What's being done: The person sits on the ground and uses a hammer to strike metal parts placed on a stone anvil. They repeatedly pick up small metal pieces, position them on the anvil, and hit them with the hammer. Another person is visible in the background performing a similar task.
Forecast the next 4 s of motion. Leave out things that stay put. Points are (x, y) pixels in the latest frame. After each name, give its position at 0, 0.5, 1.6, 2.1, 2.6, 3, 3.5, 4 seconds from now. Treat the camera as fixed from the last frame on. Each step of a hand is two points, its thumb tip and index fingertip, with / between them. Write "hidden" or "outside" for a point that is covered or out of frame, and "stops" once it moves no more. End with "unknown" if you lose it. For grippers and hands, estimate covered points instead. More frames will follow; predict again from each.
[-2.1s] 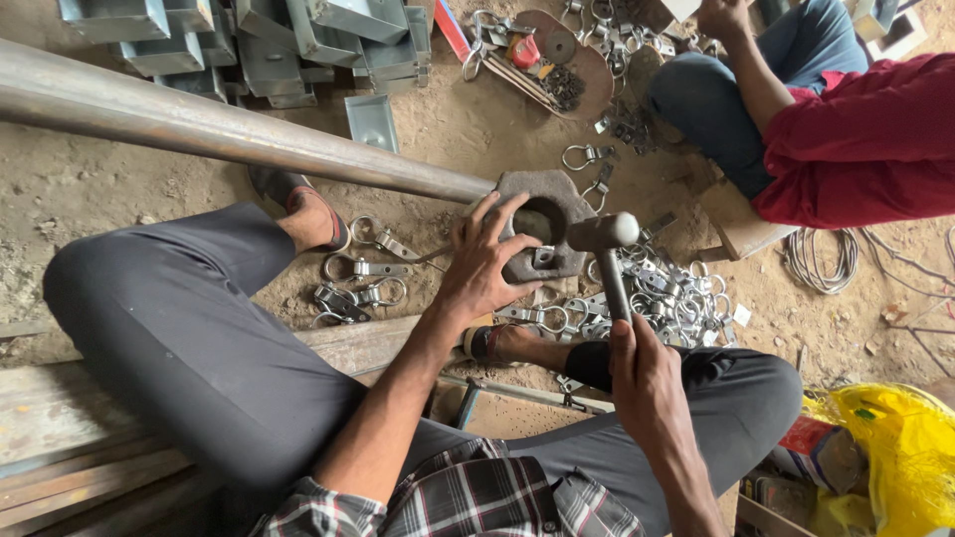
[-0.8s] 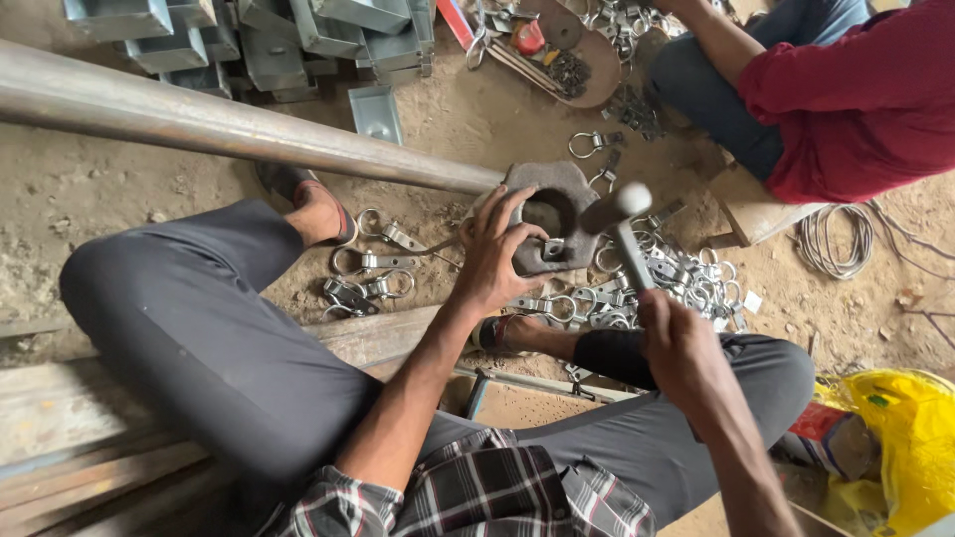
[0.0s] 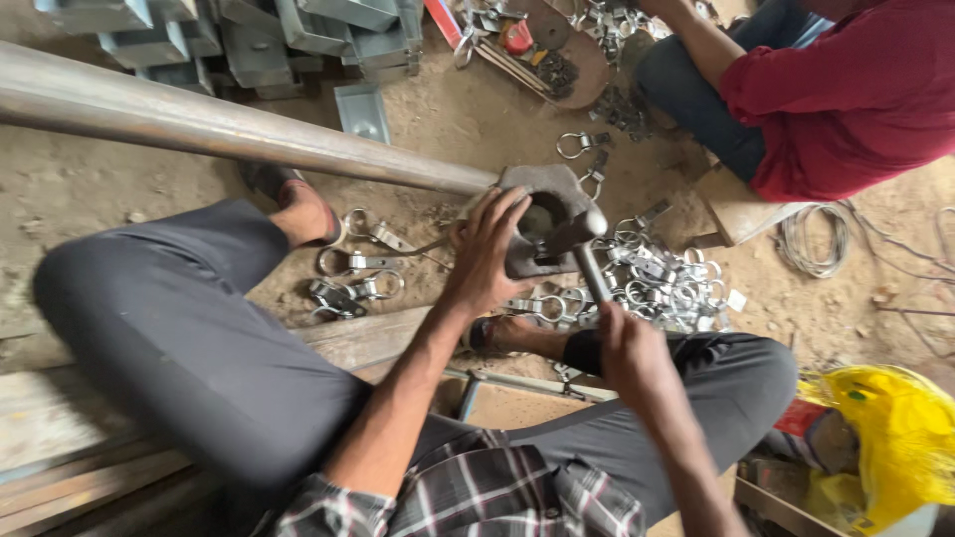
steel hammer: (588, 265) (617, 252) (656, 239) (646, 331) (648, 249) (600, 141) (627, 114) (628, 102)
small square metal plate with a hole: (546, 258) (547, 251) (547, 250) (534, 233) (547, 171) (550, 174) (549, 183) (547, 186)
left hand: (546, 293)/(525, 201) (547, 287)/(539, 246) (544, 286)/(535, 246) (558, 231)/(547, 230) (547, 206)/(547, 160) (547, 212)/(545, 175) (542, 216)/(534, 176) (541, 220)/(531, 182)
right hand: (608, 312)/(598, 341) (637, 304)/(625, 338) (646, 298)/(621, 328) (660, 365)/(630, 399) (663, 305)/(647, 315) (627, 168)/(607, 119) (648, 146)/(632, 104) (639, 154)/(622, 110)

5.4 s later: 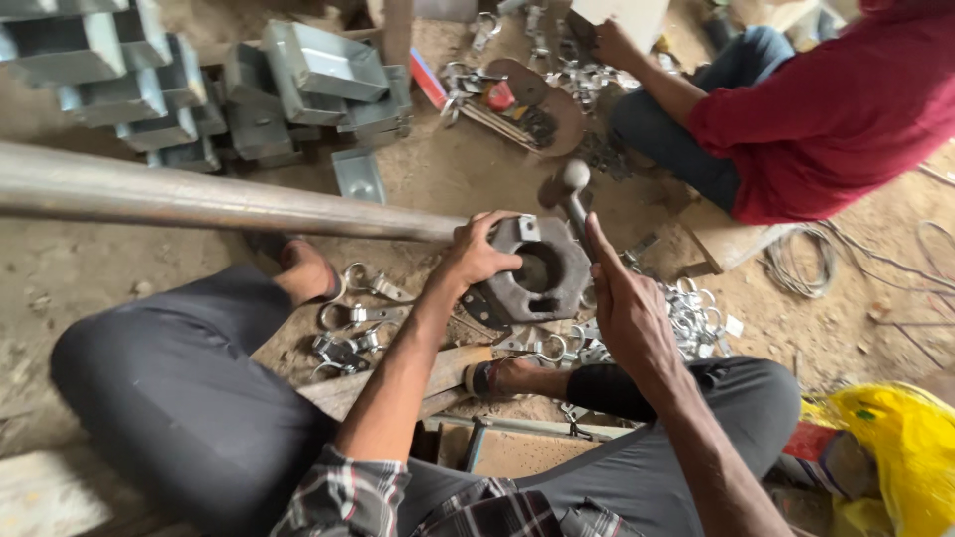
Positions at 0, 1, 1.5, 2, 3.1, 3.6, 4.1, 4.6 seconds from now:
steel hammer: (577, 221) (613, 213) (603, 312) (551, 348) hidden hidden hidden (533, 324)
small square metal plate with a hole: (528, 227) (535, 219) (512, 196) (528, 204) hidden hidden hidden hidden
small square metal plate with a hole: hidden (474, 154) (474, 154) (474, 154) (474, 154) (473, 157) (502, 154) (551, 149)
left hand: (521, 259)/(519, 210) (522, 256)/(524, 211) (530, 201)/(526, 195) (532, 202)/(529, 199) (446, 170)/(443, 159) (446, 170)/(443, 162) (446, 169)/(446, 161) (512, 167)/(519, 157)
right hand: (598, 271)/(597, 216) (620, 275)/(633, 220) (611, 363)/(621, 315) (563, 387)/(564, 346) (525, 348)/(527, 330) unknown

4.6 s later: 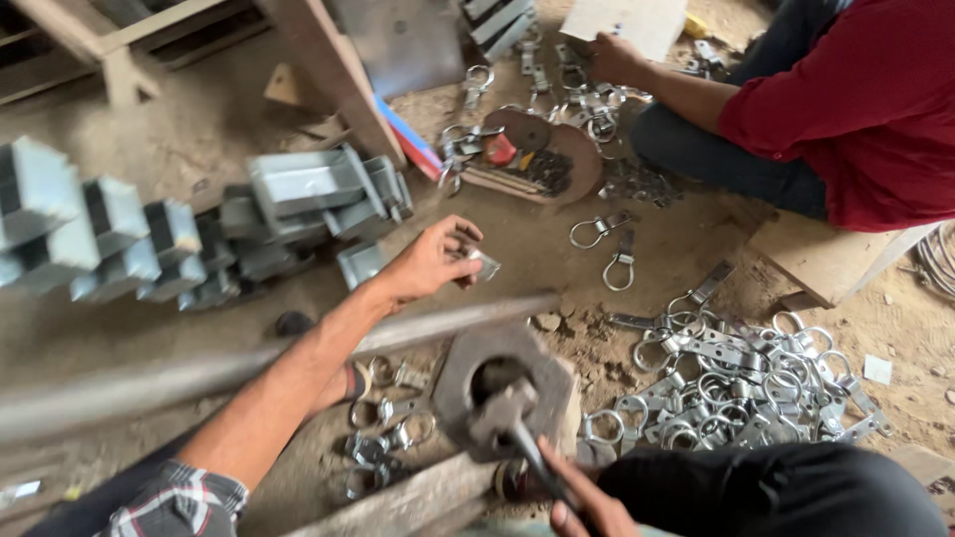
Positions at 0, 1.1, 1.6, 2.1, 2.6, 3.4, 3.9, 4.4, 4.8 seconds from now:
steel hammer: (528, 447) (489, 377) (561, 393) (518, 487) (530, 511) (574, 478) (583, 477) (588, 479) (592, 475)
hexagonal anvil block with a hole: (503, 388) (503, 388) (503, 388) (503, 388) (485, 386) (457, 412) (474, 372) (448, 366) (464, 380)
small square metal plate with a hole: (482, 265) hidden (478, 332) (603, 231) hidden hidden hidden hidden hidden
left hand: (473, 269)/(479, 255) (478, 369)/(463, 313) (491, 343)/(466, 296) (595, 215)/(583, 215) (498, 306)/(500, 292) (446, 379)/(429, 351) (447, 364)/(431, 348) (429, 352)/(427, 337) (441, 375)/(434, 365)
right hand: (550, 492)/(549, 439) (526, 423)/(508, 365) (573, 457)/(583, 394) outside/(529, 492) outside/(540, 490) (560, 536)/(593, 457) (564, 534)/(601, 456) (566, 527)/(608, 451) (571, 516)/(606, 445)

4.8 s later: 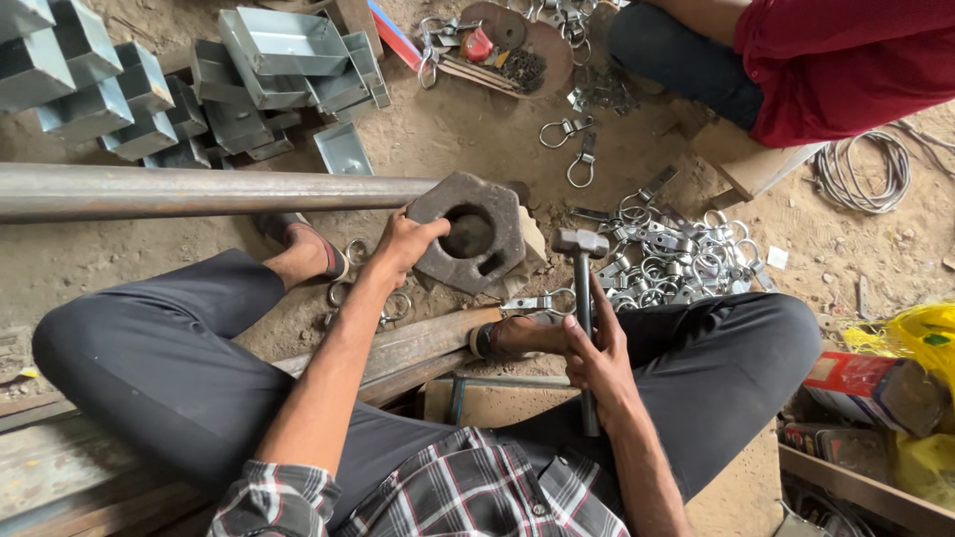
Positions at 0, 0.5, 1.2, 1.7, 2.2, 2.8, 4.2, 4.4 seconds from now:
steel hammer: (583, 291) (586, 293) (751, 438) (698, 486) (728, 444) (742, 481) hidden hidden
left hand: (445, 229)/(436, 226) (463, 215)/(443, 197) (512, 218)/(481, 159) (509, 218)/(486, 166) (511, 215)/(495, 159) (464, 299)/(460, 206) (522, 275)/(499, 214) (513, 220)/(490, 176)
right hand: (563, 323)/(593, 277) (589, 315)/(600, 281) (714, 490)/(759, 449) (665, 523)/(720, 499) (696, 473)/(745, 432) (700, 470)/(711, 453) (710, 382)/(711, 372) (699, 292)/(699, 288)

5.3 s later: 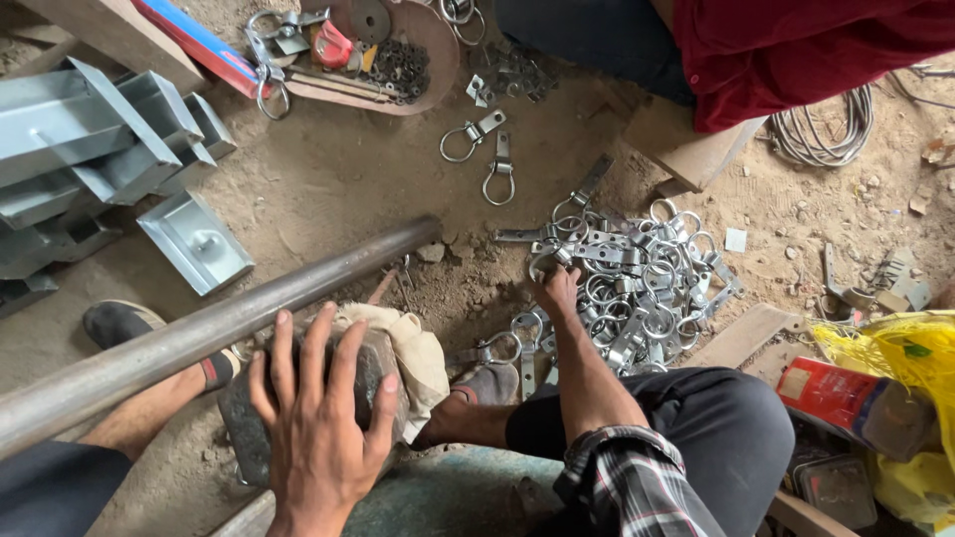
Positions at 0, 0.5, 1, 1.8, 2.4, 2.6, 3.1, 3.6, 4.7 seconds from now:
metal strap with a ring: (549, 264) (580, 257) (408, 365) (360, 341) (371, 328) (369, 332) (362, 344) stops
steel punch: hidden hidden hidden outside (428, 478) (385, 430) (351, 437) (374, 393) (367, 387)
left hand: (391, 379)/(357, 322) (396, 386)/(364, 331) (399, 446)/(378, 404) (340, 424)/(283, 354) (342, 411)/(314, 345) (341, 412)/(311, 347) (386, 439)/(347, 368) (389, 410)/(375, 376) (398, 406)/(391, 379)
right hand: (537, 271)/(547, 268) (571, 259)/(574, 249) outside/(438, 510) outside/(397, 530) (420, 475)/(442, 445) (377, 424)/(403, 398) (340, 437)/(368, 409) (415, 487)/(430, 406) outside

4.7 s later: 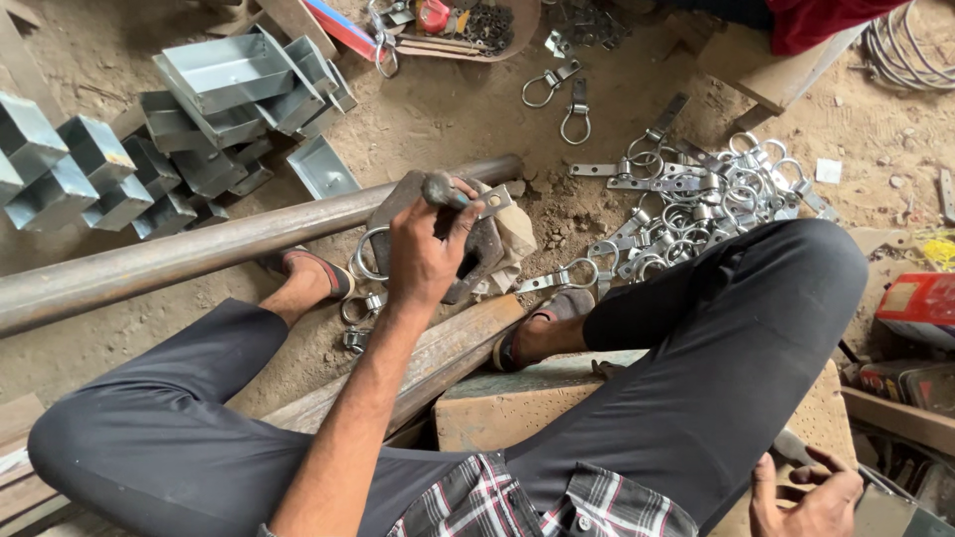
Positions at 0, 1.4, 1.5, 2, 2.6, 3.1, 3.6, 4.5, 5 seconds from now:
steel hammer: (806, 465) (622, 295) (572, 266) (598, 197) (711, 373) (723, 377) (724, 376) (691, 351) (575, 228)
steel punch: (452, 197) (470, 199) (471, 196) (472, 200) (380, 195) (414, 192) (430, 191) (456, 192) (463, 195)
left hand: (476, 205)/(469, 200) (483, 206)/(483, 196) (483, 206)/(482, 196) (485, 205)/(481, 193) (419, 198)/(423, 193) (445, 194)/(444, 189) (457, 195)/(454, 184) (476, 197)/(468, 191) (484, 199)/(476, 178)
right hand: (759, 456)/(812, 460) (613, 314)/(608, 326) (561, 284)/(567, 301) (523, 214)/(510, 222) (720, 369)/(693, 410) (739, 376)/(709, 414) (742, 379)/(709, 417) (691, 356)/(676, 396) (566, 255)/(562, 264)

